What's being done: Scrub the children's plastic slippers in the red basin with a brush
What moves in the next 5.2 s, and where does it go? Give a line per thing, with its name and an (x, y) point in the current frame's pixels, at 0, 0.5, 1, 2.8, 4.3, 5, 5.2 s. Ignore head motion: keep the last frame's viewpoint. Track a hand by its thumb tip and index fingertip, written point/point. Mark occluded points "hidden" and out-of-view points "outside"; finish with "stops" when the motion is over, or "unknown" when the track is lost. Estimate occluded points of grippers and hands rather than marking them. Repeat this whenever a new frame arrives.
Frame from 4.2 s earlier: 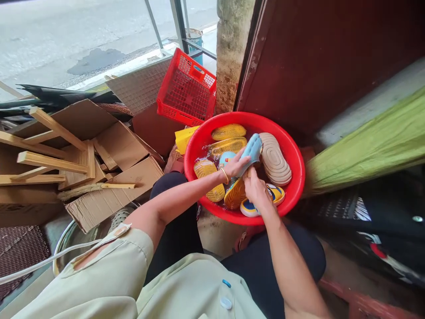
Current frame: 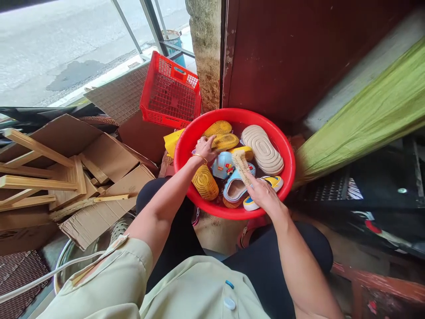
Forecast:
scrub brush with blue handle: (247, 175) (259, 158) (254, 168) (264, 183) (246, 174) (250, 177) (246, 175)
yellow slipper with dark insole: (223, 142) (233, 154) (226, 156) (232, 158) (256, 165) stops
yellow slipper with green cartoon: (242, 154) (242, 154) (242, 154) (242, 154) (242, 154) (224, 153) (228, 170)
left hand: (216, 154)/(215, 137) (226, 155)/(230, 154) (217, 150)/(222, 158) (233, 162)/(234, 159) (218, 160)/(217, 140) (220, 156)/(226, 156) (226, 170)/(230, 162)
right hand: (249, 187)/(244, 171) (253, 173)/(256, 158) (252, 182)/(250, 168) (256, 187)/(256, 172) (245, 184)/(244, 167) stops

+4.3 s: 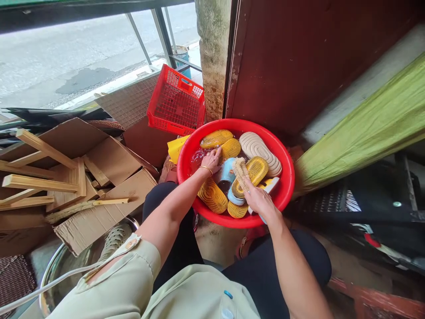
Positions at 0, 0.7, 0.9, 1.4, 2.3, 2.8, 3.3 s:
scrub brush with blue handle: (246, 183) (251, 186) (247, 183) (244, 173) (242, 204) (237, 201) (254, 191)
yellow slipper with green cartoon: (230, 149) (227, 161) (230, 178) (231, 176) (232, 172) hidden hidden
left hand: (219, 167)/(219, 148) (223, 164)/(228, 164) (228, 178)/(231, 170) unknown
right hand: (246, 192)/(245, 175) (247, 190)/(247, 177) (246, 193)/(246, 177) (243, 181)/(243, 170) (234, 188)/(231, 180) (228, 198)/(223, 190) (246, 196)/(243, 182)

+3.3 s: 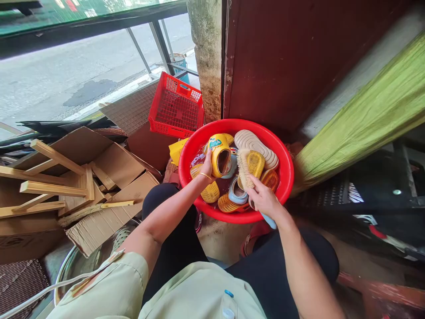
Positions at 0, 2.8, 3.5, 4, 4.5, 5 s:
scrub brush with blue handle: (253, 186) (255, 201) (262, 189) (256, 176) (260, 184) (256, 182)
yellow slipper with green cartoon: hidden (224, 153) (247, 152) (239, 182) (240, 191) (240, 191)
yellow slipper with green cartoon: (215, 142) (215, 142) (215, 142) (215, 142) (215, 142) (222, 136)
right hand: (246, 191)/(243, 178) (249, 204)/(243, 192) (254, 175)/(254, 166) (253, 178)/(257, 166) (257, 189)/(257, 176) (253, 187)/(254, 175)

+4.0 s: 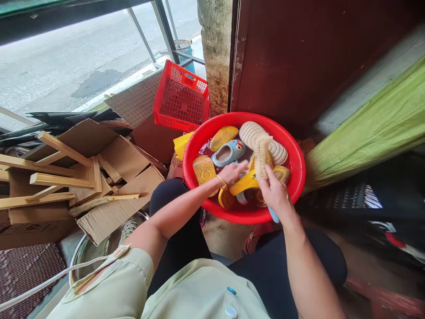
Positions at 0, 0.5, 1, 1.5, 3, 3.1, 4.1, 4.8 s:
scrub brush with blue handle: (265, 175) (268, 184) (264, 181) (266, 181) (248, 185) (249, 187) (256, 206) (253, 196)
yellow slipper with green cartoon: (246, 181) (246, 190) stops
yellow slipper with green cartoon: (223, 137) (223, 137) (227, 133) (242, 157) hidden (219, 171) (234, 171) (236, 173)
left hand: (249, 162)/(249, 170) (221, 146)/(216, 143) (222, 143)/(217, 132) (232, 178)/(242, 165) unknown
right hand: (262, 178)/(266, 165) (264, 189)/(265, 175) (261, 187)/(262, 173) (263, 184)/(265, 173) (244, 189)/(243, 177) (245, 190)/(244, 178) (247, 201)/(243, 197) (238, 184)/(237, 183)

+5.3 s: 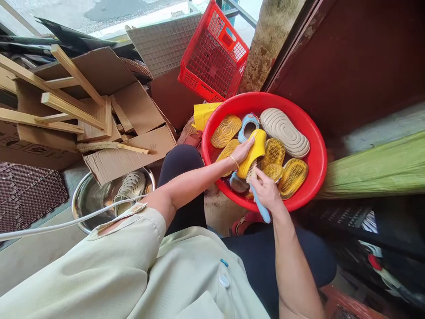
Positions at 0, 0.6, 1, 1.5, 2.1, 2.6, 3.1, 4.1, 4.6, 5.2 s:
scrub brush with blue handle: (256, 191) (260, 190) (271, 183) (276, 165) (292, 174) (285, 188) (291, 185) (281, 187) (296, 151) (292, 143)
yellow slipper with green cartoon: (252, 152) (253, 151) (251, 133) (254, 142) (269, 168) (258, 167) stops
yellow slipper with ridged sole: (228, 152) (228, 152) (228, 152) (228, 152) (228, 152) (228, 152) (228, 152) (235, 157) (238, 152) (235, 150)
left hand: (255, 140)/(257, 144) (256, 139)/(258, 138) (259, 127)/(250, 116) (255, 131)/(257, 133) (268, 167)/(266, 156) (236, 148)/(231, 133) (236, 152)/(231, 144) (230, 174)/(231, 154) (232, 168)/(231, 157) (231, 167)/(230, 159)
right hand: (250, 177)/(251, 168) (252, 176)/(249, 168) (264, 190)/(263, 176) (268, 174)/(273, 161) (290, 177)/(298, 167) (281, 187)/(281, 180) (289, 185)/(291, 176) (276, 197)/(282, 184) (297, 160)/(303, 145) (293, 147)/(305, 124)

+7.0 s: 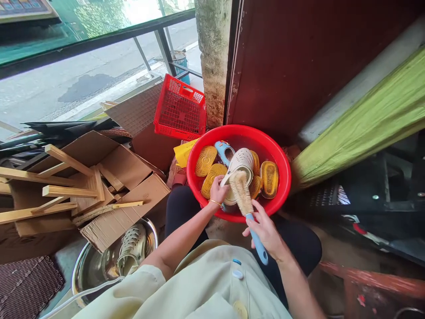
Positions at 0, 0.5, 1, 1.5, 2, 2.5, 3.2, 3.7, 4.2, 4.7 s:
scrub brush with blue handle: (248, 213) (250, 207) (245, 188) (263, 204) (259, 168) (249, 177) (251, 164) (248, 174) (254, 164) (252, 191)
cream perforated clog: (238, 172) (234, 169) (237, 172) (234, 172) (240, 174) (224, 167) (228, 169) (224, 169) (231, 171) (228, 166)
left hand: (227, 187)/(225, 178) (231, 186)/(221, 174) (238, 193)/(230, 176) (231, 186)/(221, 173) (235, 194)/(230, 176) (214, 172)/(215, 171) (215, 176)/(216, 174) (215, 176)/(214, 177) (217, 176)/(216, 171) (223, 192)/(224, 177)
right hand: (246, 219)/(252, 200) (254, 232)/(251, 216) (244, 193)/(243, 186) (275, 225)/(268, 212) (265, 184)/(261, 174) (254, 191)/(252, 182) (256, 173)/(251, 168) (252, 189)/(248, 183) (258, 176)/(253, 170) (258, 206)/(255, 196)

